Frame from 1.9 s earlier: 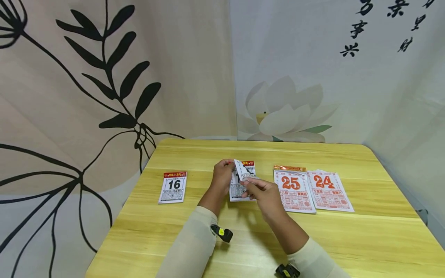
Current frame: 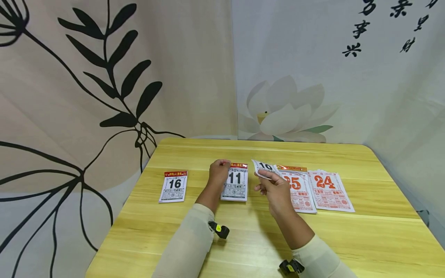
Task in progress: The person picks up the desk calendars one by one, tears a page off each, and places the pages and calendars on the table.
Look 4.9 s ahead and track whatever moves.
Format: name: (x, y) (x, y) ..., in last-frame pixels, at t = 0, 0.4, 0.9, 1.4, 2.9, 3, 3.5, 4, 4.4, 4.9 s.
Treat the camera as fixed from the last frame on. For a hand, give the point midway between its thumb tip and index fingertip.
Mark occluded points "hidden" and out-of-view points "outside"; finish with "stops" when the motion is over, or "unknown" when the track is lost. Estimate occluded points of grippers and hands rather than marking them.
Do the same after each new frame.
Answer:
calendar page numbered 10: (265, 169) (259, 174) (258, 177) (256, 179) (262, 186) stops
left hand: (226, 162) (225, 162) (225, 164) (226, 165) (229, 168) (229, 168) (230, 168) (229, 167) (225, 169) (218, 168)
right hand: (254, 174) (253, 177) (252, 178) (251, 180) (248, 189) (248, 189) (247, 190) (247, 188) (244, 187) (239, 189)

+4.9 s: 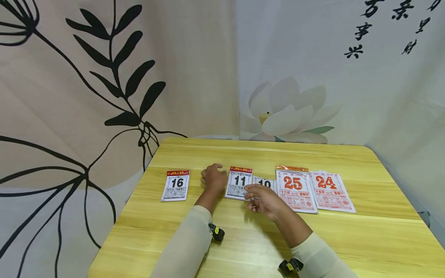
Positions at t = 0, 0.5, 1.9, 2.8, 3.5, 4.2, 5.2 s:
small red-topped tear-off calendar (day 16/17): (176, 185) (176, 185) (180, 184) (178, 185) (188, 184) (206, 181) (216, 179)
calendar page numbered 16: (176, 188) (176, 188) hidden (181, 188) (189, 187) (206, 183) (217, 182)
left hand: (220, 168) (209, 167) (181, 171) (173, 175) (183, 169) (201, 165) (211, 162)
right hand: (241, 188) (236, 189) (226, 188) (227, 189) (228, 188) (229, 188) (224, 191)

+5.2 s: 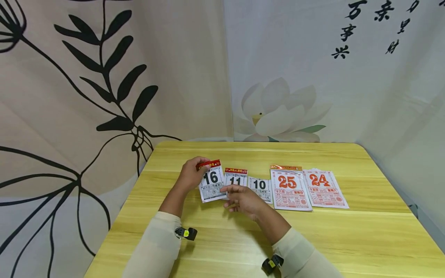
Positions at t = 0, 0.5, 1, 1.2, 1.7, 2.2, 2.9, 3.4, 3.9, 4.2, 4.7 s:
small red-topped tear-off calendar (day 16/17): (211, 181) (215, 181) (218, 180) (219, 180) (221, 180) (220, 179) (221, 177) (224, 178) stops
calendar page numbered 16: (212, 184) (216, 183) (219, 182) (220, 181) (223, 178) (222, 178) (222, 177) stops
right hand: (219, 193) (221, 191) (223, 190) (224, 189) (228, 182) (227, 180) (218, 189) (216, 190) (215, 189) (217, 187) (222, 182)

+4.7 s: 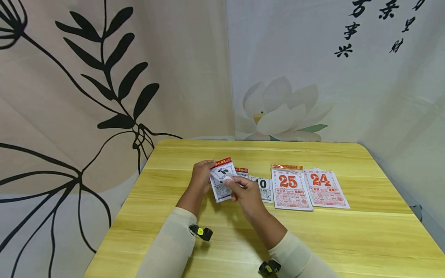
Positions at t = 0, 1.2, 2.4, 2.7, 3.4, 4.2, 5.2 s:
small red-topped tear-off calendar (day 16/17): (223, 180) (215, 183) (203, 185) (201, 186) (192, 186) (183, 187) (191, 184)
calendar page numbered 16: (225, 174) (252, 167) (240, 188) (234, 189) (220, 185) (215, 183) (212, 187)
left hand: (213, 162) (206, 163) (196, 165) (194, 167) (185, 168) (177, 168) (184, 165)
right hand: (222, 181) (245, 169) (239, 188) (233, 189) (218, 188) (204, 185) (199, 191)

